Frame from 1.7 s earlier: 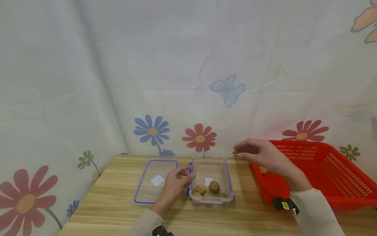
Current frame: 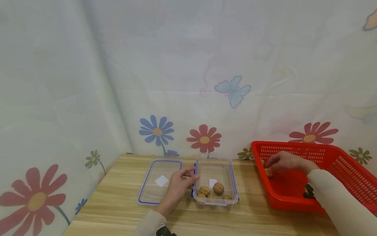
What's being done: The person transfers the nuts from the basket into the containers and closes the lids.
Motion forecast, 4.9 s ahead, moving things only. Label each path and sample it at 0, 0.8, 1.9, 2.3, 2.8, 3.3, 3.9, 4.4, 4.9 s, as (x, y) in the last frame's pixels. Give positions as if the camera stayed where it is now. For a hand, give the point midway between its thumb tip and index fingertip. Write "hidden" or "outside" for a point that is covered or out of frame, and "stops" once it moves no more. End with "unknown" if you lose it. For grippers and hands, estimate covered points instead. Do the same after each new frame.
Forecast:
light brown walnut: (269, 172) (268, 173) (266, 144) (256, 144) (242, 152) (231, 158) (216, 170) (210, 177) (205, 180)
right hand: (260, 168) (260, 170) (259, 144) (251, 144) (238, 151) (227, 157) (212, 168) (206, 175) (200, 178)

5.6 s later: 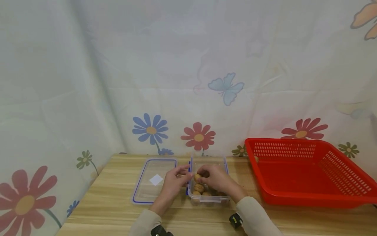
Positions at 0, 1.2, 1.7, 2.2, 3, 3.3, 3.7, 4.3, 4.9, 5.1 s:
right hand: (193, 176) (201, 163) (216, 148) (230, 135) (247, 136) (249, 140) (252, 148) (250, 155) (251, 159) (251, 160)

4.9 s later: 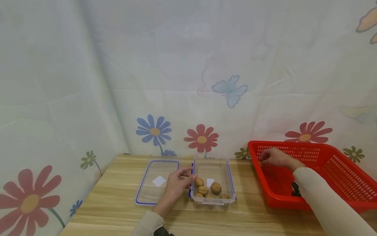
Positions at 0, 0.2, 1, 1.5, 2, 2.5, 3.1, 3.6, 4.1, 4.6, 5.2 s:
wrinkled brown walnut: (260, 162) (260, 162) (264, 156) (264, 144) (258, 139) (247, 150) (234, 163) (224, 174) (218, 183) (216, 188) (215, 189)
right hand: (254, 162) (254, 163) (256, 155) (256, 144) (252, 139) (242, 150) (229, 162) (219, 172) (214, 181) (211, 185) (209, 187)

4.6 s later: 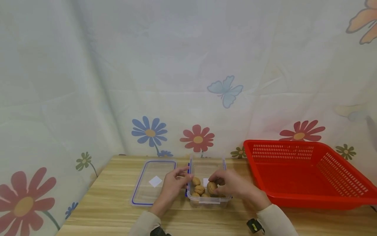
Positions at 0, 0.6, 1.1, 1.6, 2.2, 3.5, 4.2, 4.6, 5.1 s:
clear plastic lid with blue rim: (154, 182) (154, 182) (154, 182) (154, 182) (154, 182) (149, 186) (145, 180) (147, 174) (154, 170)
left hand: (188, 169) (188, 169) (183, 167) (154, 166) (136, 169) (131, 180) (127, 174) (127, 168) (134, 165)
right hand: (207, 184) (205, 187) (197, 175) (173, 168) (161, 169) (165, 182) (161, 175) (163, 170) (172, 166)

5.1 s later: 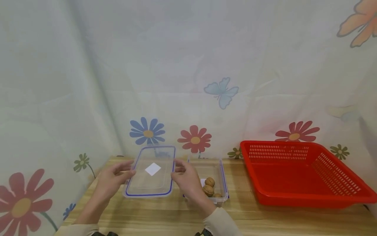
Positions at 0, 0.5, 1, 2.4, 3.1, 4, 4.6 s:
clear plastic lid with blue rim: (152, 170) (165, 166) (178, 166) (207, 162) (205, 151) (205, 161) (204, 166)
left hand: (132, 165) (145, 161) (157, 159) (183, 154) (184, 154) (184, 151) (184, 155)
right hand: (169, 166) (182, 162) (195, 162) (226, 152) (222, 153) (221, 152) (219, 156)

